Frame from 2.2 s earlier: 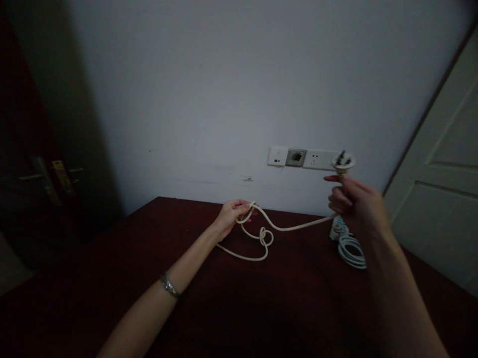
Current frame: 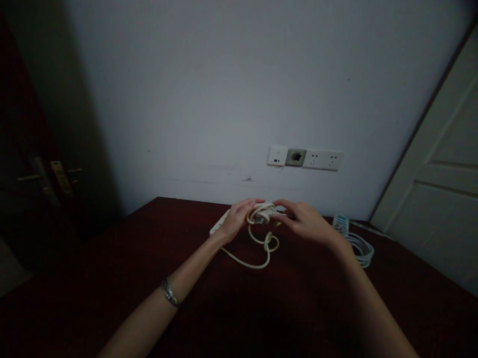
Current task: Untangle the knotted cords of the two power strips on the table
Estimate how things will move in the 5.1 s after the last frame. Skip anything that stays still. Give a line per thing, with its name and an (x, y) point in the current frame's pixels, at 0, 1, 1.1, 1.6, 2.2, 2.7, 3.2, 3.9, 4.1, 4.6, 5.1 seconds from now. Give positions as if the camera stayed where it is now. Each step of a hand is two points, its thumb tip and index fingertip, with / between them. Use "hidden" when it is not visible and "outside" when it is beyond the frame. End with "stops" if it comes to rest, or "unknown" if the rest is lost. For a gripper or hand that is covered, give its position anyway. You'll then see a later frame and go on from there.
left hand: (254, 202)/(263, 202) (259, 218)/(262, 215) (259, 218)/(261, 216) (260, 218)/(257, 216) (256, 218)/(255, 217) (256, 219)/(255, 218) (257, 218)/(254, 218) (266, 226)/(263, 225) (268, 217)/(268, 232) (264, 210)/(272, 213) (261, 213)/(263, 208)
right hand: (274, 216)/(270, 209) (277, 213)/(276, 208) (276, 212)/(276, 208) (274, 213)/(275, 208) (272, 214)/(274, 209) (273, 213)/(274, 208) (272, 213)/(274, 207) (276, 210)/(282, 208) (273, 205)/(281, 206) (268, 210)/(270, 210) (264, 224)/(256, 221)

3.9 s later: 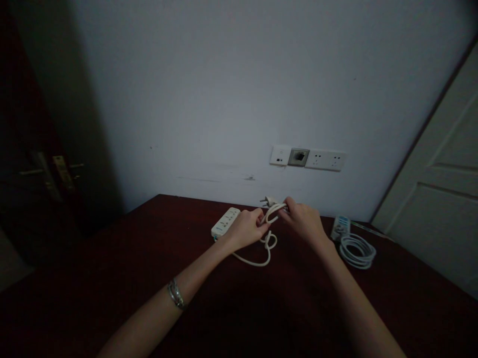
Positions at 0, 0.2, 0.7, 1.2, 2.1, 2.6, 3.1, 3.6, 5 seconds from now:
white power strip with cream cord: (267, 238) (269, 238) (267, 236) (264, 237) (267, 234) (273, 236) (273, 239) (275, 244) (272, 236)
left hand: (270, 225)/(266, 224) (272, 216)/(272, 231) (268, 209)/(276, 212) (264, 212)/(266, 207) (276, 219)/(278, 234) (278, 227)/(282, 243) (280, 231)/(282, 246) (283, 239)/(280, 253) (268, 229)/(283, 240)
right hand: (280, 209)/(285, 208) (277, 204)/(284, 206) (271, 209)/(273, 209) (268, 224)/(259, 220) (269, 204)/(267, 215) (285, 197)/(284, 208) (295, 196)/(294, 206) (306, 199)/(307, 206) (305, 195)/(305, 195)

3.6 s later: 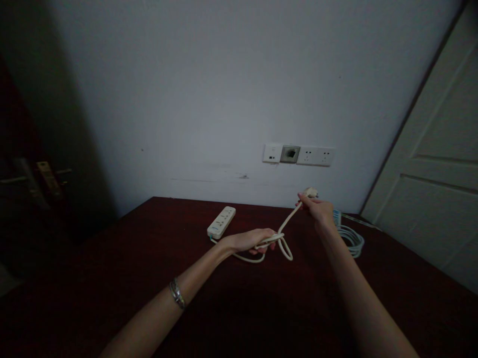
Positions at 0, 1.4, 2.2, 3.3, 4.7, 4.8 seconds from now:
white power strip with cream cord: (269, 240) (266, 231) (265, 233) (270, 233) (262, 231) (262, 231)
left hand: (276, 233)/(274, 247) (261, 225)/(276, 235) (276, 229)/(270, 224) (289, 254)/(272, 222) (263, 234)/(270, 221) (263, 232)/(269, 219)
right hand: (297, 194)/(299, 201) (296, 191)/(296, 190) (289, 188)/(293, 179) (293, 186)/(298, 173) (302, 182)/(305, 170) (302, 181)/(305, 170)

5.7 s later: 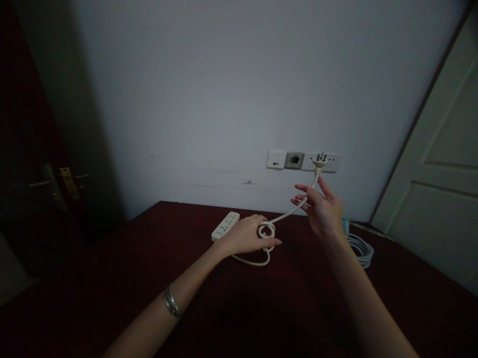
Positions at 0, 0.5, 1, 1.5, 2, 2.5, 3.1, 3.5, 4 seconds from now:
white power strip with cream cord: (266, 236) (263, 236) (264, 238) (264, 239) (264, 241) (279, 246) (273, 238) (265, 240) (260, 236)
left hand: (281, 244)/(271, 227) (272, 238)/(270, 230) (268, 229)/(271, 216) (266, 226)/(274, 221) (259, 243)/(265, 242) (280, 260)/(291, 242) (294, 246)/(278, 246) (266, 209)/(266, 229) (268, 213)/(268, 230)
right hand: (305, 188)/(315, 175) (308, 188)/(317, 175) (308, 187)/(317, 174) (310, 189)/(319, 177) (324, 191)/(334, 183) (308, 189)/(314, 182) (301, 190)/(304, 185) (301, 190)/(305, 186) (295, 190)/(298, 182)

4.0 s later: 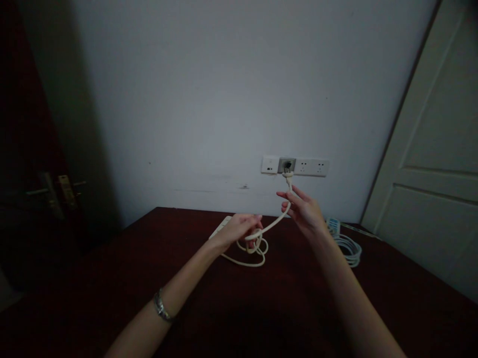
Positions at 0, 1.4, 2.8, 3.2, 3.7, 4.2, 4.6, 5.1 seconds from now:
white power strip with cream cord: (255, 238) (257, 233) (252, 245) (253, 245) (256, 251) (255, 252) (253, 252) (251, 258)
left hand: (261, 215)/(262, 231) (264, 233)/(265, 239) (293, 259)/(307, 285) (297, 282)/(303, 281) (288, 274)/(286, 275) (279, 284)/(280, 289) (260, 285)/(264, 304) (263, 292)/(269, 322)
right hand: (286, 194)/(288, 186) (286, 193)/(287, 190) (299, 200)/(305, 201) (294, 196)/(296, 193) (285, 196)/(290, 194) (271, 203)/(275, 200) (285, 194)/(289, 193) (280, 198)/(285, 198)

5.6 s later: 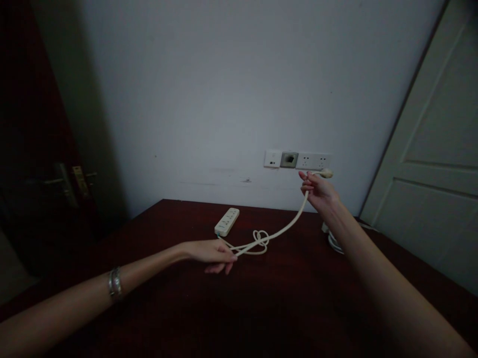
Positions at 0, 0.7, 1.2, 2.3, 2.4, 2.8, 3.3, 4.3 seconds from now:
white power strip with cream cord: (259, 240) (258, 237) (258, 238) (267, 231) (270, 231) (281, 234) (286, 234) (270, 232)
left hand: (238, 258)/(226, 274) (235, 243)/(225, 253) (252, 195)/(251, 197) (257, 186)/(261, 189) (248, 184)/(250, 195) (271, 235)/(276, 224) (285, 247)/(280, 250) (264, 239)/(260, 240)
right hand: (306, 176)/(311, 176) (333, 180)/(340, 180) (287, 188)/(282, 182) (268, 193)/(266, 185) (275, 190)/(273, 183) (291, 183)/(289, 175) (299, 181)/(302, 177) (315, 186)/(316, 182)

